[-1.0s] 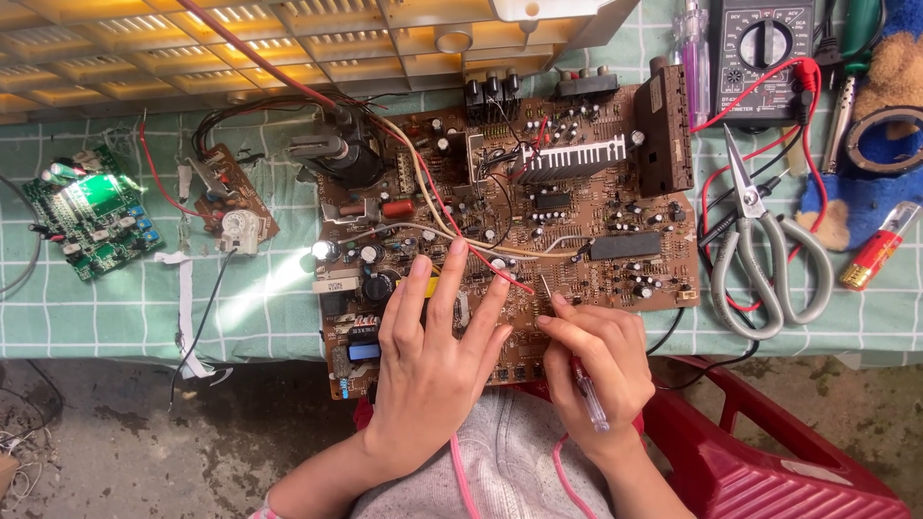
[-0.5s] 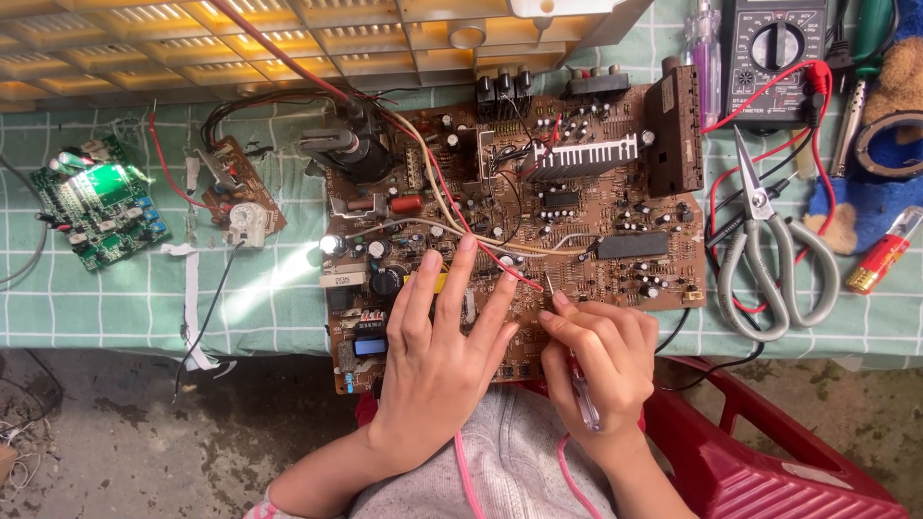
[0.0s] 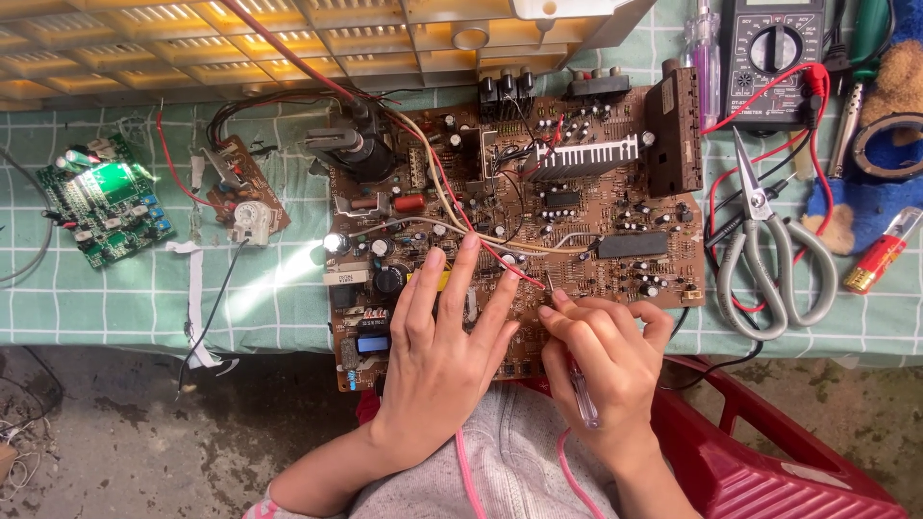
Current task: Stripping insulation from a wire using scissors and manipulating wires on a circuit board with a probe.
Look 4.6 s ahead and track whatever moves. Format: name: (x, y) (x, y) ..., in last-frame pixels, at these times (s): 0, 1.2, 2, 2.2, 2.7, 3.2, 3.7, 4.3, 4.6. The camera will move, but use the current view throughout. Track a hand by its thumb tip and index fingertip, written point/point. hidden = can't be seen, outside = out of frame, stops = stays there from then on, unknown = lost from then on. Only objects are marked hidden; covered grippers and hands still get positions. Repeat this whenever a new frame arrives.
clear-handled tester screwdriver probe: (577, 371) (595, 359) (589, 362) (585, 363) (600, 362) (604, 359) (623, 370) (601, 364) (617, 363)
right hand: (552, 325)/(546, 324) (567, 327)/(564, 327) (567, 317)/(572, 342) (563, 312)/(567, 336) (571, 304)/(569, 332) (573, 302)/(572, 338) (611, 326)/(596, 337) (578, 317)/(585, 337) (591, 317)/(588, 330)

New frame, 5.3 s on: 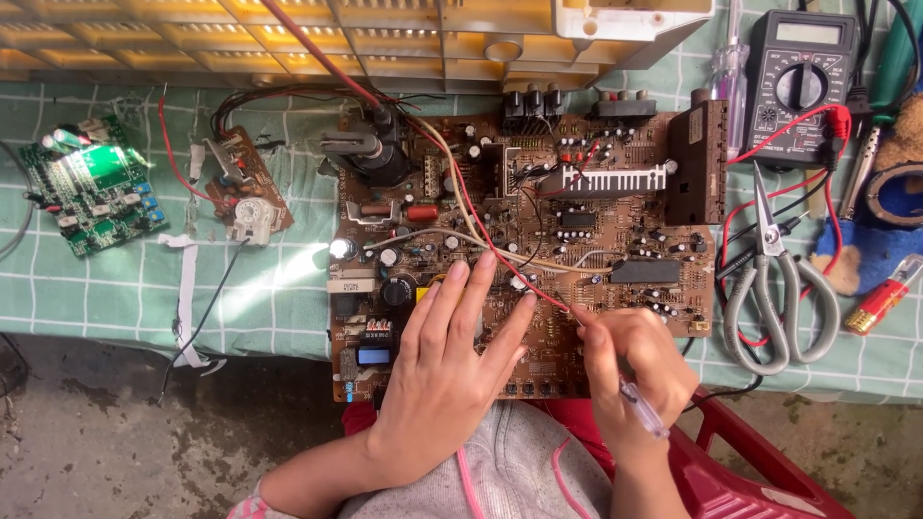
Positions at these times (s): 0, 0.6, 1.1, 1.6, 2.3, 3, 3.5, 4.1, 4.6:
clear-handled tester screwdriver probe: (625, 382) (638, 353) (655, 341) (656, 339) (652, 344) (631, 398) (604, 396) (595, 399) (611, 388)
right hand: (596, 323)/(594, 353) (598, 288)/(607, 340) (618, 281)/(587, 309) (632, 278)/(595, 309) (614, 283)/(612, 337) (611, 346)/(597, 359) (579, 349)/(589, 361) (558, 356)/(579, 352) (568, 354)/(589, 338)

